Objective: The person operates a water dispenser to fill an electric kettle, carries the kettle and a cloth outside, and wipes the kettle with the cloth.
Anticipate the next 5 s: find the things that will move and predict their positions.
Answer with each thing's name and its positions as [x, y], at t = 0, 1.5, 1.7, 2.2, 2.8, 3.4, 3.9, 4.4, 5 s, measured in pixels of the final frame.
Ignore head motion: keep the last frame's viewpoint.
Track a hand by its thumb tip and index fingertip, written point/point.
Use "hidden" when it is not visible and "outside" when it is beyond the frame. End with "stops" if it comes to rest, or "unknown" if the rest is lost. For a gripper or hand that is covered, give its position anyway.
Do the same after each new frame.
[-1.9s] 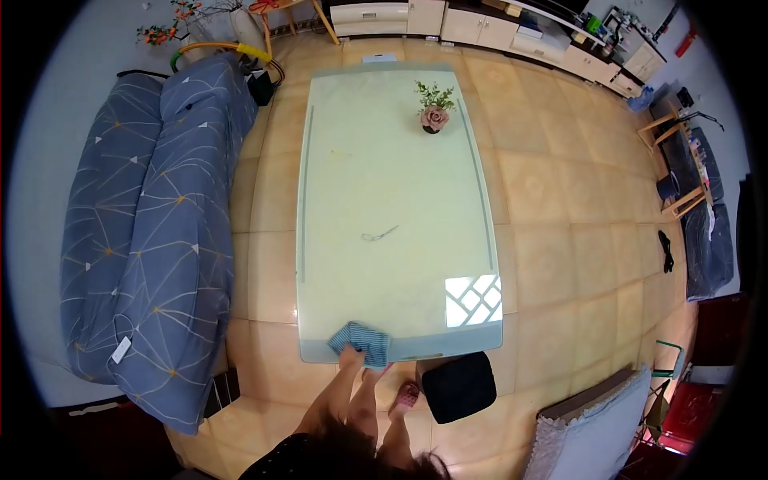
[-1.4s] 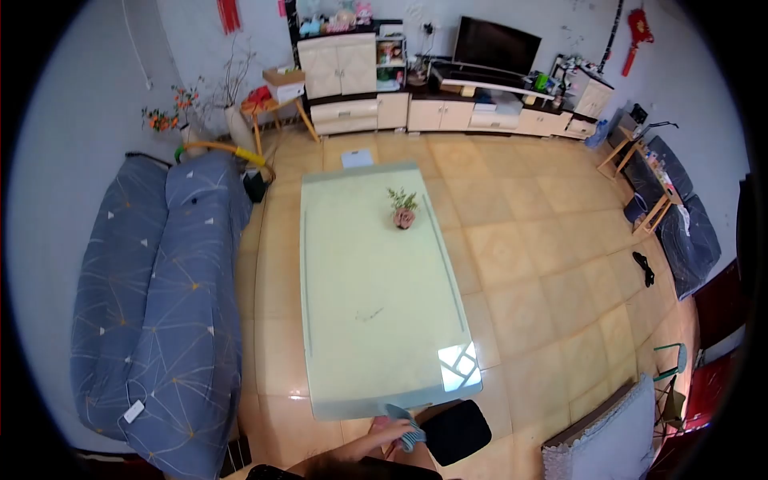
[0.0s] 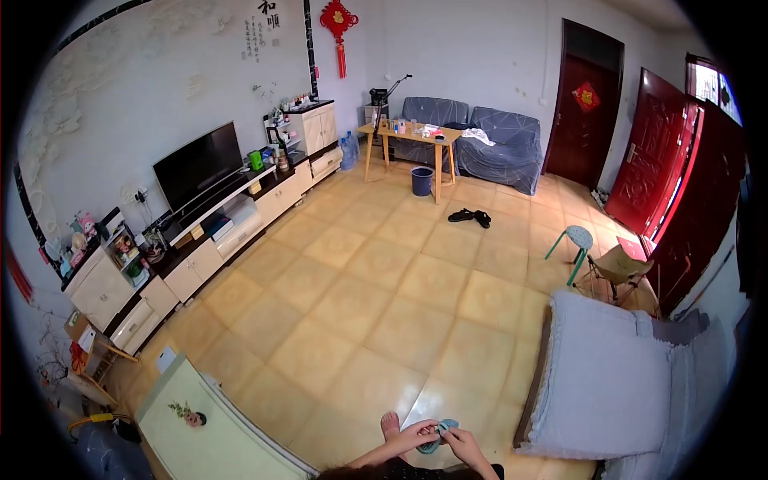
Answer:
blue striped cloth: [438, 436] [414, 99] [408, 98] [393, 110] [356, 113] [346, 125] [357, 119] stops
left hand: [437, 438]/[442, 425] [404, 102]/[400, 94] [398, 99]/[397, 97] [383, 107]/[380, 108] [355, 113]/[356, 114] [341, 126]/[340, 123] [354, 129]/[355, 128] [359, 122]/[360, 123] [360, 120]/[360, 120]
right hand: [443, 432]/[441, 434] [431, 98]/[431, 99] [420, 98]/[422, 99] [400, 105]/[401, 106] [357, 113]/[357, 112] [347, 114]/[345, 114] [359, 109]/[359, 108] stops

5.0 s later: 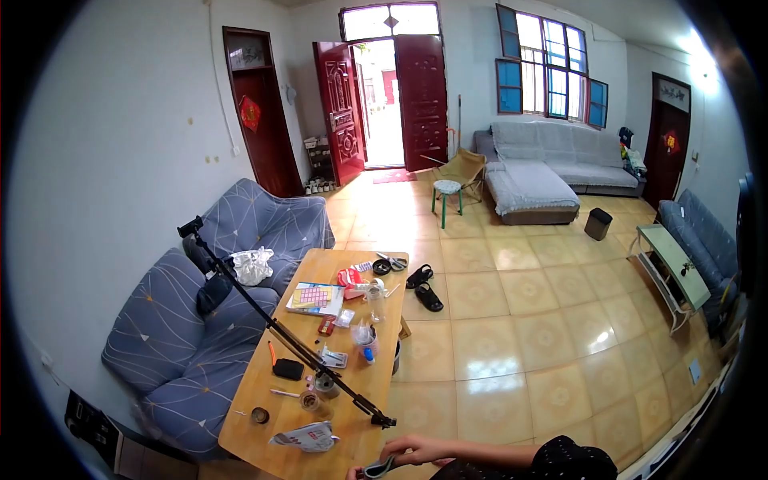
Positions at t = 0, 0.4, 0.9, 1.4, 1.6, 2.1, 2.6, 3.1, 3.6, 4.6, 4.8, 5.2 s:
blue striped cloth: [378, 468] [383, 466] [390, 459] [409, 461] [412, 461] [418, 463] [414, 463] [415, 463] [417, 465] [413, 468] [413, 468] [416, 463]
left hand: [367, 474]/[369, 472] [365, 466]/[372, 465] [369, 462]/[375, 456] [393, 462]/[398, 456] [396, 464]/[400, 458] [399, 464]/[407, 458] [399, 468]/[399, 454] [409, 469]/[403, 453] [411, 469]/[406, 456] [409, 471]/[405, 466] [410, 471]/[406, 466] [413, 466]/[411, 463]
right hand: [394, 463]/[383, 463] [405, 460]/[396, 461] [419, 463]/[411, 467] [421, 456]/[401, 446] [423, 457]/[403, 448] [424, 457]/[413, 451] [424, 456]/[417, 451] [424, 456]/[419, 451] [428, 457]/[419, 453] [424, 461]/[416, 456] [423, 460]/[416, 455] [426, 455]/[418, 451]

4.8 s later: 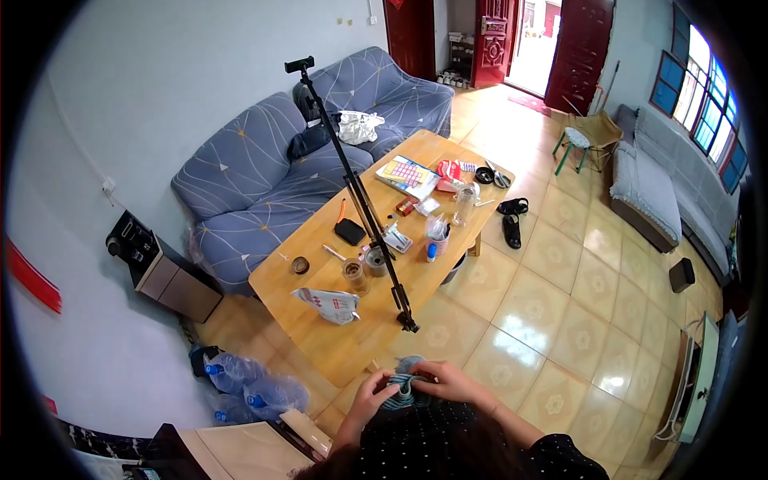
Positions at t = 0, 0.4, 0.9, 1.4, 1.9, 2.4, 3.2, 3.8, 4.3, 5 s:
blue striped cloth: [402, 385] [408, 383] [411, 383] [409, 382] [408, 381] [407, 380] [374, 387] [287, 414] [224, 408] [173, 282]
left hand: [397, 387]/[397, 379] [403, 384]/[404, 379] [404, 382]/[407, 379] [403, 381]/[404, 377] [403, 380]/[404, 377] [401, 380]/[401, 376] [361, 406]/[358, 403] [273, 421]/[272, 423] [219, 415]/[223, 419] [181, 286]/[184, 283]

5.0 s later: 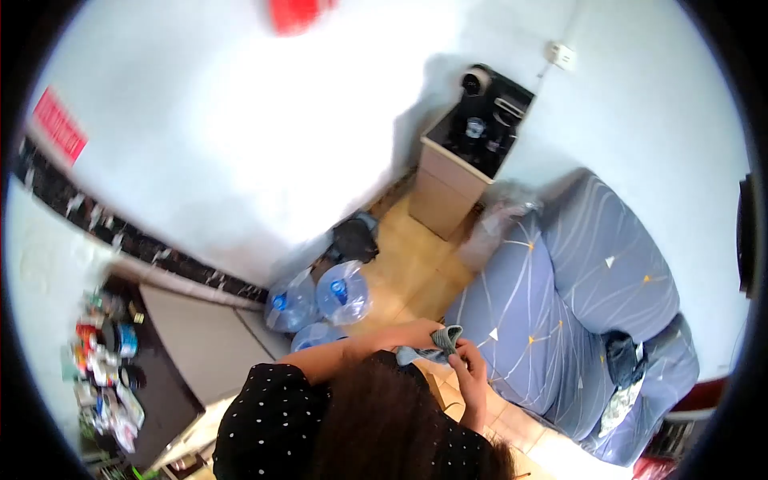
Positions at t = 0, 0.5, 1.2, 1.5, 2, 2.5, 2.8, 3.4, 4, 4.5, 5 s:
blue striped cloth: [442, 343] [486, 213] [467, 120] [471, 125] [464, 133] [445, 132] [461, 137] [447, 129] [442, 125] [447, 127] [450, 126]
black electric kettle: [502, 132] [502, 132] [505, 128] [518, 152] [506, 139] [500, 128] stops
left hand: [438, 350]/[445, 343] [482, 196]/[494, 203] [456, 108]/[465, 117] [469, 123]/[470, 124] [460, 126]/[463, 129] [438, 126]/[441, 127] [452, 132]/[454, 131] [439, 126]/[441, 125] [435, 123]/[437, 122] [439, 124]/[441, 123] [442, 123]/[445, 122]
right hand: [450, 358]/[454, 358] [492, 240]/[492, 237] [505, 137]/[506, 136] [515, 164]/[517, 165] [502, 154]/[507, 155] [501, 137]/[505, 138] [500, 132]/[506, 135] [497, 162]/[512, 153] [476, 175]/[478, 158] [471, 169]/[468, 156] [474, 172]/[477, 160]

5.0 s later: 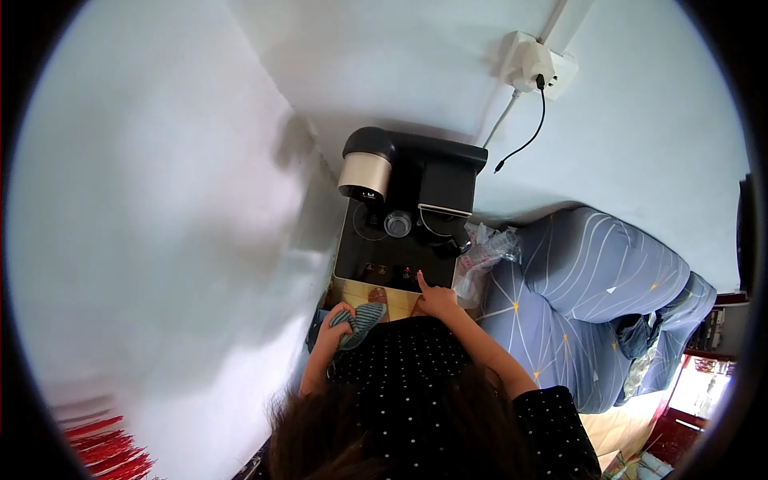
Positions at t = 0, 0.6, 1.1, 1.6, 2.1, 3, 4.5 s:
blue striped cloth: [361, 323] [363, 321] [370, 315] [364, 305] [369, 296] [376, 304] [346, 300]
left hand: [349, 329]/[351, 319] [353, 327]/[354, 316] [359, 321]/[363, 310] [355, 315]/[357, 304] [358, 306]/[361, 295] [366, 314]/[370, 302] [338, 309]/[338, 298]
right hand: [422, 302]/[419, 271] [433, 279]/[434, 270] [450, 244]/[461, 233] [449, 245]/[455, 235] stops

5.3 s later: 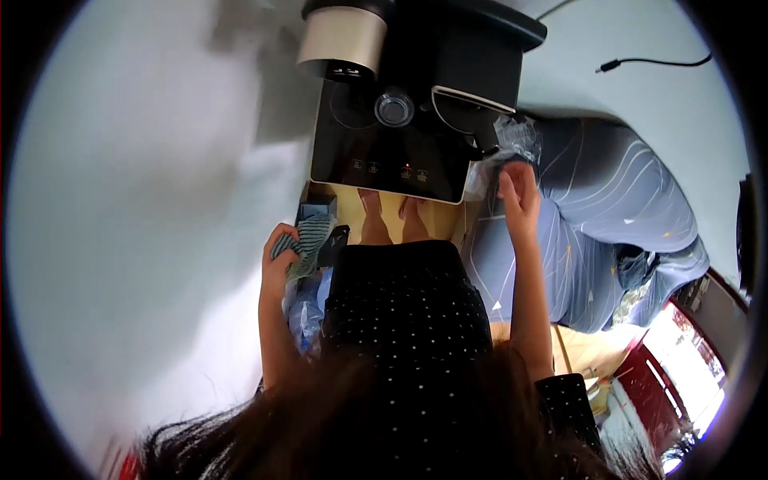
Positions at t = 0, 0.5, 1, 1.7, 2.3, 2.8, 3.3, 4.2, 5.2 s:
blue striped cloth: [305, 242] [312, 243] [328, 236] [359, 246] [317, 263] [338, 253] [342, 208] [335, 227] [369, 230]
left hand: [295, 256]/[295, 241] [298, 253]/[300, 238] [311, 246]/[308, 230] [342, 254]/[340, 237] [294, 271]/[292, 259] [317, 255]/[318, 243] [326, 211]/[330, 200] [317, 232]/[323, 217] [355, 232]/[359, 217]
right hand: [503, 178]/[505, 170] [418, 268]/[412, 257] [462, 273]/[453, 271] [448, 277]/[446, 273] [360, 278]/[355, 272] [484, 241]/[483, 241] [495, 286]/[489, 285] [444, 275]/[439, 265] [449, 296]/[444, 296]

